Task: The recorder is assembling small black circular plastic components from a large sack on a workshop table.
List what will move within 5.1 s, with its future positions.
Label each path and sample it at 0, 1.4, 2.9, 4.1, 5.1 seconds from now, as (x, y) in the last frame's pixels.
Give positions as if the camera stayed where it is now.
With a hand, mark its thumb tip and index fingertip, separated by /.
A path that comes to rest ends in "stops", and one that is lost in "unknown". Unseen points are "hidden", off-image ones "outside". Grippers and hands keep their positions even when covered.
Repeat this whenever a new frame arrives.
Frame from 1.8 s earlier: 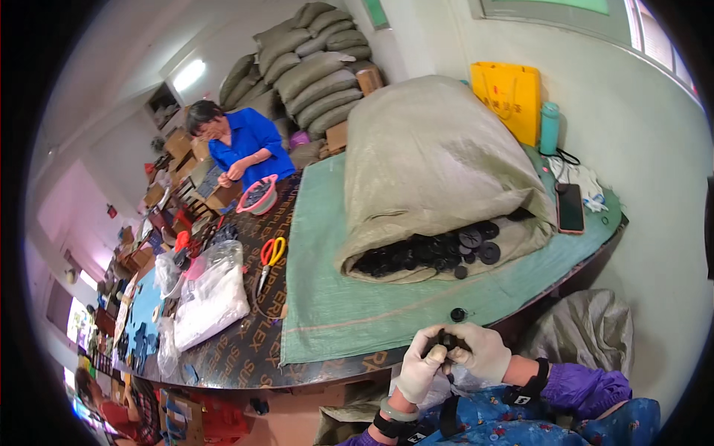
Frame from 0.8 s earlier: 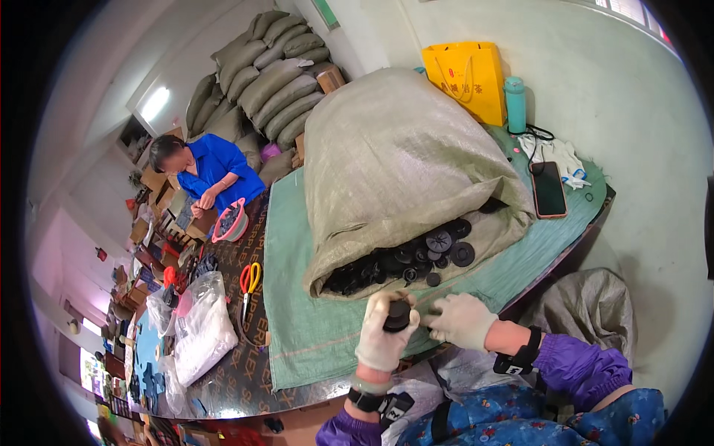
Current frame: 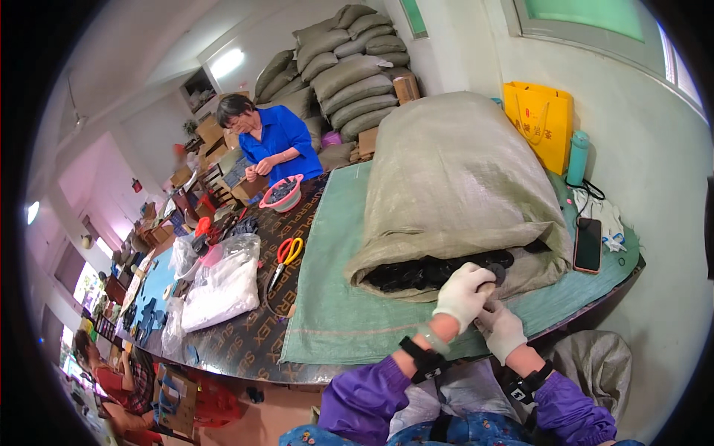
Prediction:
black plastic disc: (494, 273) (393, 383) hidden hidden hidden
ribbed black plastic disc: (502, 259) (502, 259) (502, 259) (451, 348) (449, 348)
small black plastic cap: (471, 297) (471, 297) (466, 291) (464, 350) hidden
left hand: (491, 287)/(491, 280) (405, 385)/(400, 364) (452, 300)/(456, 289) (457, 354)/(456, 333) (468, 360)/(450, 331)
right hand: (479, 323)/(479, 315) (403, 381)/(410, 369) (470, 308)/(471, 299) (460, 353)/(459, 342) (457, 346)/(459, 339)

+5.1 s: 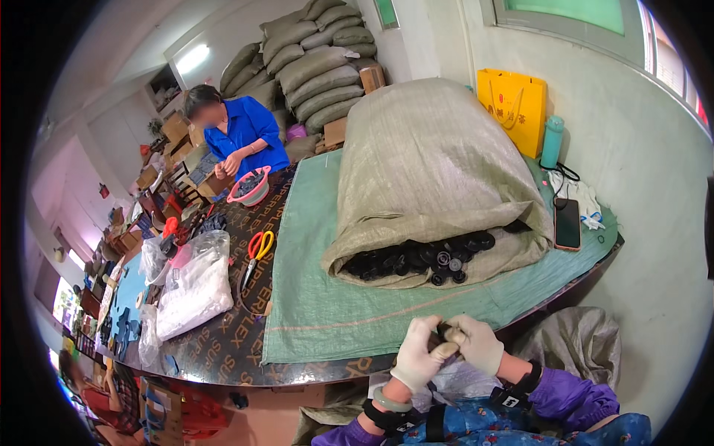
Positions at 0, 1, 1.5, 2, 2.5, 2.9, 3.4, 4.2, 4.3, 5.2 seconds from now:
black plastic disc: hidden (394, 267) (426, 333) (421, 342) (425, 342) (425, 340) (390, 309) hidden hidden hidden
left hand: (459, 344)/(437, 317) (401, 276)/(395, 271) (432, 338)/(428, 335) (439, 348)/(426, 321) (438, 344)/(431, 322) (436, 342)/(432, 324) (394, 290)/(396, 286) (412, 270)/(405, 264) (412, 272)/(405, 267) (415, 351)/(413, 347)
right hand: (446, 331)/(446, 325) (456, 298)/(458, 291) (445, 321)/(437, 315) (436, 338)/(432, 326) (439, 336)/(438, 325) (439, 334)/(441, 329) (447, 291)/(447, 280) (450, 284)/(451, 274) (451, 285)/(452, 276) (425, 358)/(421, 341)

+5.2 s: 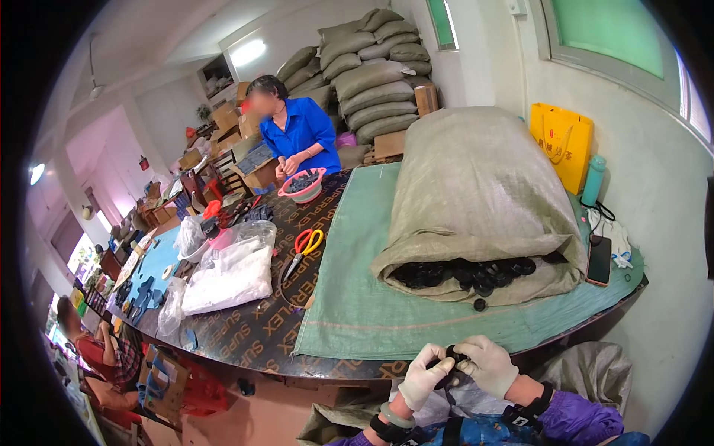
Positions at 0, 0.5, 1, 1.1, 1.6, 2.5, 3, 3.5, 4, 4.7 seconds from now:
black plastic disc: (446, 363) (440, 371) (439, 374) (429, 372) (417, 387) hidden hidden hidden hidden hidden
small black plastic cap: (480, 304) (480, 304) (480, 304) (480, 304) (480, 304) (479, 304) (498, 313) (499, 316) (498, 314) (500, 331)
left hand: (449, 360)/(448, 356) (452, 372)/(448, 351) (447, 376)/(435, 352) (443, 377)/(432, 354) (424, 399)/(417, 369) (434, 353)/(438, 342) (478, 268)/(471, 265) (476, 247)/(461, 228) (478, 282)/(479, 268) (482, 341)/(480, 327)
right hand: (457, 367)/(456, 351) (453, 367)/(454, 355) (447, 369)/(447, 365) (444, 371)/(445, 367) (441, 366)/(442, 382) (480, 312)/(481, 305) (502, 315)/(504, 311) (500, 318)/(501, 310) (497, 320)/(501, 309) (499, 336)/(501, 324)

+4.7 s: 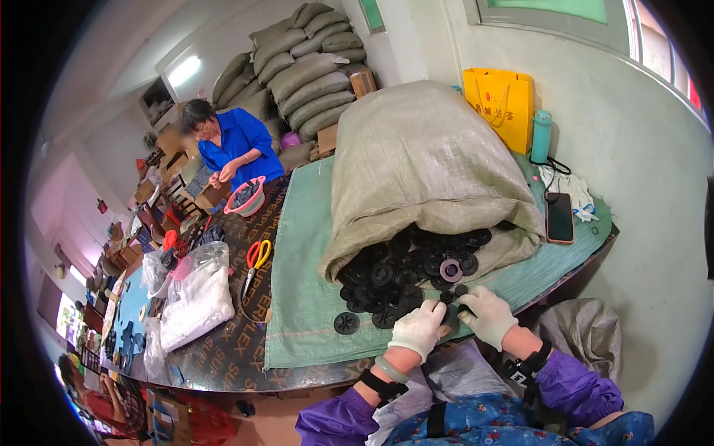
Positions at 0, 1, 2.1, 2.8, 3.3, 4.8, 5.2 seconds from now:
small black plastic cap: (463, 310) (442, 338) hidden hidden hidden hidden hidden
black plastic disc: (448, 318) (432, 345) (432, 348) (430, 346) (399, 338) hidden hidden
small black plastic cap: (446, 297) (446, 297) (446, 297) (446, 297) (444, 297) (430, 336) hidden
black plastic disc: (409, 304) (409, 304) (409, 304) (409, 304) (409, 304) (419, 347) (428, 345)
left hand: (446, 324)/(440, 310) (450, 352)/(429, 321) (445, 356)/(431, 329) (441, 352)/(432, 329) (410, 335)/(407, 326) (437, 347)/(427, 326) (447, 352)/(427, 324)
right hand: (463, 316)/(463, 303) (444, 346)/(438, 331) (442, 346)/(443, 343) (440, 340)/(441, 339) (448, 318)/(449, 310) (436, 348)/(432, 333) (441, 345)/(437, 331)

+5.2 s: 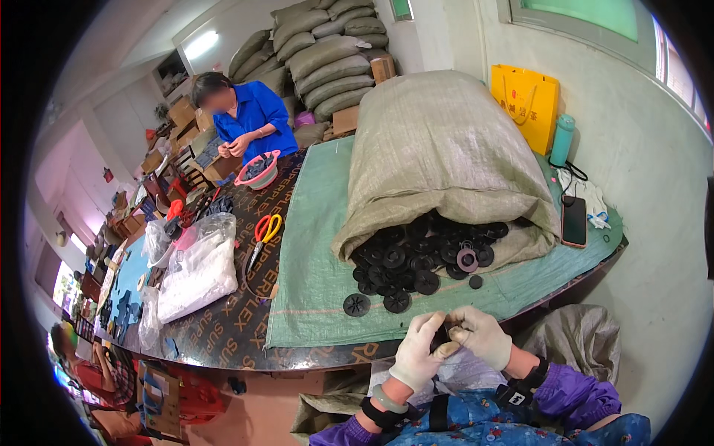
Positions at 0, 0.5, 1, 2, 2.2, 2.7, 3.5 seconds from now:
small black plastic cap: (475, 282) (475, 282) (475, 282) (475, 282) (475, 282) (475, 282) (460, 296)
black plastic disc: (426, 282) (426, 282) (426, 282) (426, 282) (426, 282) (426, 282) (433, 298)
left hand: (457, 342)/(440, 312) (452, 340)/(442, 318) (460, 347)/(442, 317) (449, 339)/(447, 322) (459, 339)/(443, 316) (434, 332)/(439, 318) (435, 307)/(432, 297)
right hand: (452, 334)/(448, 320) (451, 340)/(445, 325) (454, 336)/(448, 326) (449, 343)/(450, 323) (450, 335)/(452, 328) (456, 324)/(458, 319) (459, 296)/(469, 296)

